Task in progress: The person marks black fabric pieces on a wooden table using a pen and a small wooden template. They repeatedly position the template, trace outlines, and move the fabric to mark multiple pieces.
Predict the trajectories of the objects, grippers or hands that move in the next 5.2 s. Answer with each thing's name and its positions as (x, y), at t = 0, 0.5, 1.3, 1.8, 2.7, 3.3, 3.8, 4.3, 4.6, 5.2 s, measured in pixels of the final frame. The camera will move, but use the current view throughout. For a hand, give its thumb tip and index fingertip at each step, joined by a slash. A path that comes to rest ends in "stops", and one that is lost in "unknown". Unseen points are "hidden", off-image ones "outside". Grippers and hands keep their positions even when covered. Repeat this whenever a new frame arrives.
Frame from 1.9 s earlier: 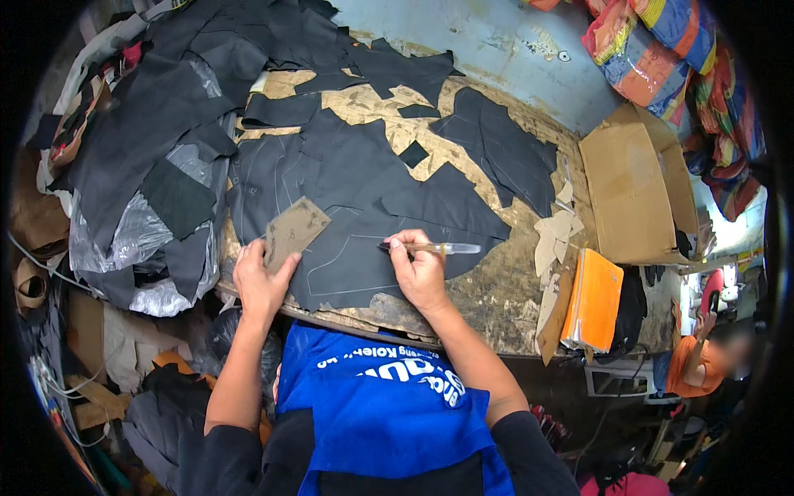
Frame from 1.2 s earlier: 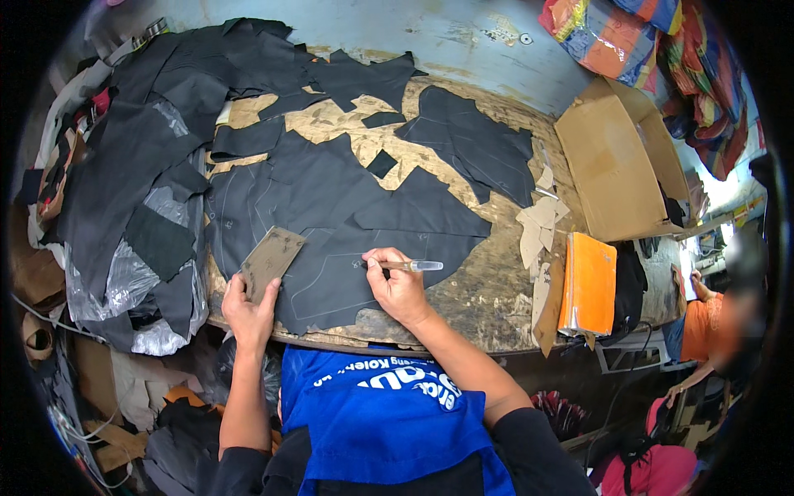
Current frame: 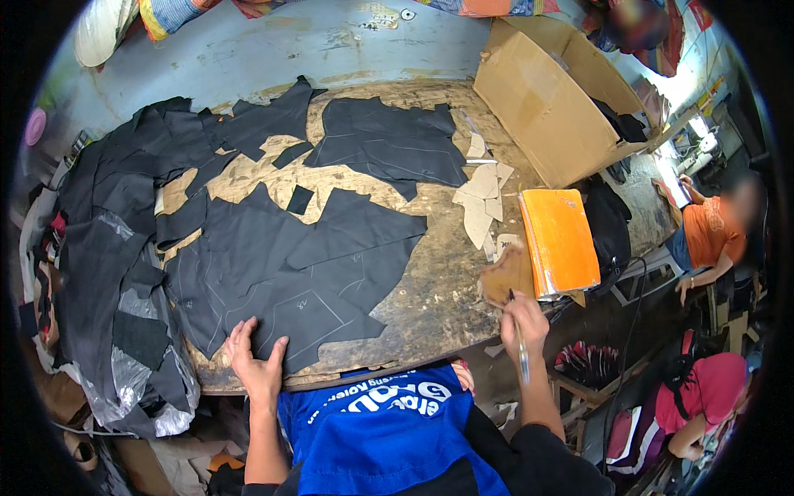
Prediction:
marking pen: (521, 347) (485, 244) (587, 182) (479, 216) (468, 236) (532, 263) (585, 244) (444, 303) (445, 299) (452, 302)
curved slotted tan template: hidden hidden hidden hidden (438, 208) (514, 227) (567, 201) (437, 277) (437, 281) (444, 276)
bunch of beige cardboard pattern pieces: (481, 198) (480, 194) (547, 150) (514, 164) stops
long angular black leather piece: (304, 310) (304, 310) (298, 327) (301, 358) (321, 251) (330, 259) (281, 297) (310, 317) stops
left hand: (282, 342)/(253, 320) (279, 344)/(244, 318) (266, 347)/(256, 335) (261, 364)/(260, 356) (271, 282)/(245, 237) (230, 284)/(211, 258) (173, 334)/(123, 296) (393, 314)/(375, 272) (420, 309)/(397, 269) (245, 314)/(215, 311)
right hand: (509, 309)/(508, 308) (472, 226)/(482, 214) (565, 160)/(568, 152) (472, 208)/(481, 193) (440, 220)/(442, 206) (494, 248)/(503, 223) (530, 223)/(545, 193) (447, 279)/(446, 266) (449, 283)/(447, 270) (456, 286)/(454, 268)

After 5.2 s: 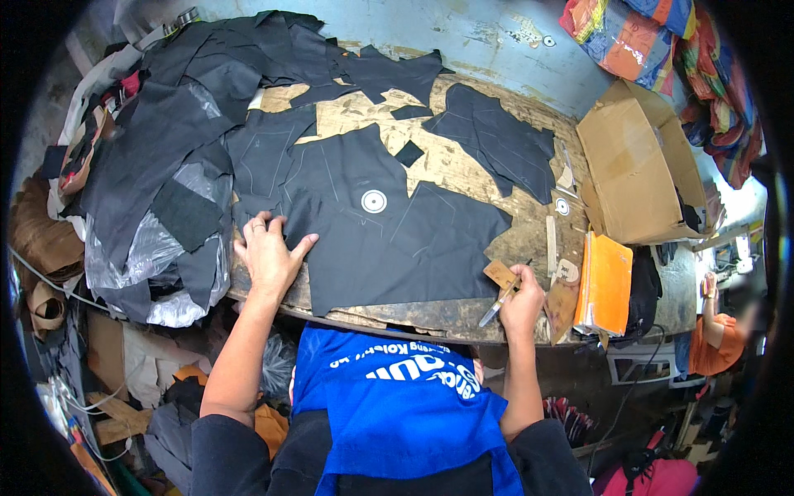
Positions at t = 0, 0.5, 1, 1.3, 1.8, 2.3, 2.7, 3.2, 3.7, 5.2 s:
marking pen: (500, 301) (570, 287) (612, 299) (615, 316) (527, 303) (479, 294) (476, 296) (486, 283) (466, 169) (542, 243)
curved slotted tan template: (504, 275) (574, 256) (614, 265) (639, 285) (532, 279) (442, 287) (439, 272) (474, 248) (505, 226) (505, 226)
long angular black leather piece: (391, 260) (388, 224) (365, 219) (363, 218) (361, 250) (386, 254) stops
stack of outlined black leather pieces: (496, 139) (496, 139) (496, 139) (496, 139) (496, 139) (496, 139) (496, 139) (496, 139) (497, 132) (443, 172)
left hand: (307, 236)/(276, 221) (250, 193)/(250, 220) (186, 175)/(189, 184) (151, 172)/(153, 175) (235, 207)/(232, 196) (432, 341)/(438, 319) (401, 281)/(398, 262) (277, 223)/(251, 203) (405, 205)/(397, 191) (355, 141)/(402, 136)
right hand: (509, 288)/(515, 272) (549, 253)/(561, 249) (577, 241)/(591, 233) (583, 247)/(605, 241) (521, 284)/(532, 265) (461, 283)/(481, 261) (460, 290)/(478, 267) (483, 271)/(495, 255) (465, 155)/(477, 140) (524, 196)/(525, 205)

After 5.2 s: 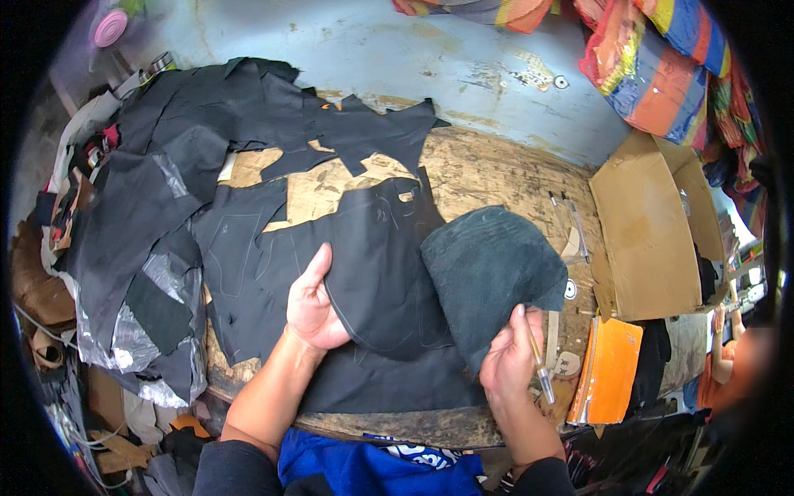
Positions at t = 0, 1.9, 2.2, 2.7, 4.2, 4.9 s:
marking pen: (537, 360) (544, 266) (434, 379) (390, 391) (383, 324) (358, 423)
long angular black leather piece: (378, 378) (378, 378) (378, 378) (302, 360) (395, 226) (395, 226)
stack of outlined black leather pieces: (428, 273) (533, 111) (503, 221) stops
left hand: (320, 247)/(375, 238) (417, 63)/(449, 88) (271, 278)/(275, 268) (264, 333)/(256, 320) (188, 363)/(150, 335) (323, 472)/(301, 426)
right hand: (523, 302)/(522, 313) (535, 216)/(529, 186) (398, 377)/(410, 333) (358, 371)/(368, 365) (359, 311)/(366, 293) (286, 420)/(273, 398)

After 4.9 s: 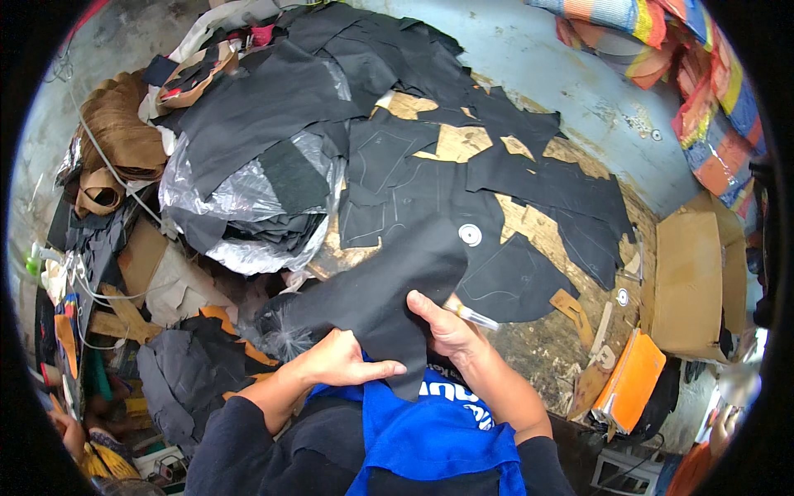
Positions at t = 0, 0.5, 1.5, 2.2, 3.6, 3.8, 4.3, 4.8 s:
marking pen: (469, 314) (547, 340) (532, 322) (526, 311) (527, 311) (527, 310) (523, 313) (540, 329)
rounded black leather piece: (378, 295) (416, 259) (463, 238) (458, 100) stops
broad notched black leather piece: hidden hidden hidden hidden hidden hidden (194, 236) (426, 250)
left hand: (402, 365)/(399, 315) (396, 342)/(413, 294) (419, 204)/(423, 181) (324, 190)/(316, 177) (302, 213)/(295, 187) (258, 231)/(240, 216) (170, 210)/(179, 195) (377, 320)/(402, 301)
right hand: (410, 291)/(393, 276) (487, 309)/(489, 275) (510, 282)/(509, 275) (512, 280)/(518, 271) (512, 279)/(518, 269) (512, 280)/(518, 269) (510, 279)/(516, 270) (525, 292)/(499, 277)

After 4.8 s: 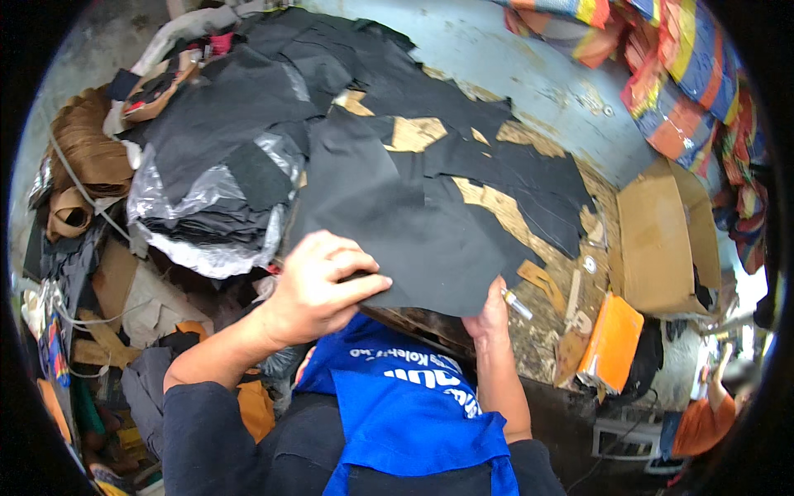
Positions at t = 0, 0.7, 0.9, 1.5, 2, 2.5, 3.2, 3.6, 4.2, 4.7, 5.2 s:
marking pen: (511, 299) (528, 318) (551, 320) (476, 324) (539, 297) (551, 316) (497, 333) (490, 326) (459, 284) (447, 267) (519, 288)
curved slotted tan template: (543, 283) (543, 283) (543, 283) (543, 283) (536, 278) (508, 290) (447, 296) stops
broad notched black leather piece: (391, 229) (436, 249) (446, 245) (419, 267) stops
left hand: (352, 302)/(373, 279) (356, 234)/(340, 189) (346, 230)/(312, 151) (444, 334)/(457, 290) (373, 286)/(359, 241) (375, 261)/(366, 224) (450, 362)/(461, 318) (449, 371)/(466, 328) (449, 374)/(452, 337) (445, 372)/(455, 336) (445, 368)/(467, 319)
right hand: (491, 264)/(465, 254) (505, 273)/(512, 261) (525, 272)/(534, 257) (469, 304)/(473, 299) (533, 284)/(547, 267) (527, 290)/(548, 272) (493, 308)/(496, 301) (489, 304)/(494, 297) (422, 290)/(426, 288) (415, 270)/(421, 269) (487, 282)/(490, 287)

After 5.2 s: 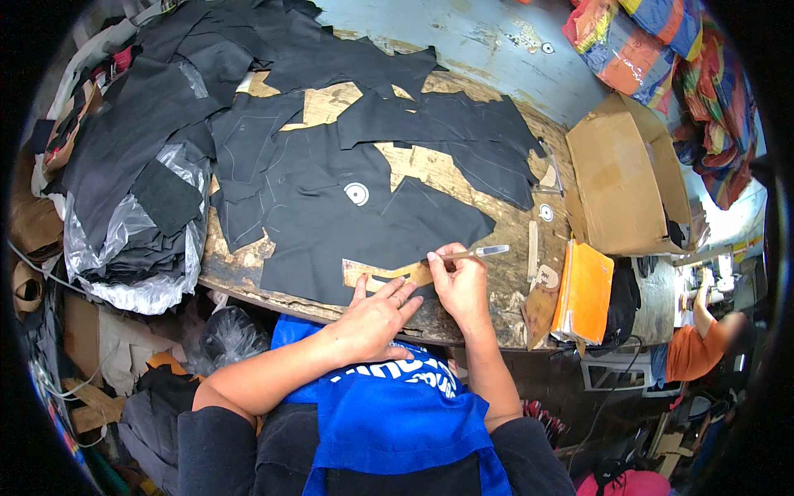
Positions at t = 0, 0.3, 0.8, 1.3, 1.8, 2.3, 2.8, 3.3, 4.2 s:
marking pen: (469, 254) (477, 257) (460, 279) (398, 281) (442, 280) (416, 286) (411, 290) (472, 265) (443, 279)
left hand: (406, 354)/(418, 297) (410, 340)/(419, 285) (447, 258)/(421, 275) (450, 244)/(419, 262) (451, 246)/(415, 274) (450, 248)/(411, 274) (444, 250)/(405, 273) (418, 334)/(417, 287) (416, 358)/(420, 299)
right hand: (432, 254)/(437, 258) (444, 249)/(447, 255) (418, 282)/(422, 286) (364, 286)/(368, 284) (409, 286)/(414, 284) (419, 284)/(424, 282) (378, 293)/(383, 290) (436, 262)/(432, 261) (416, 275)/(418, 275)

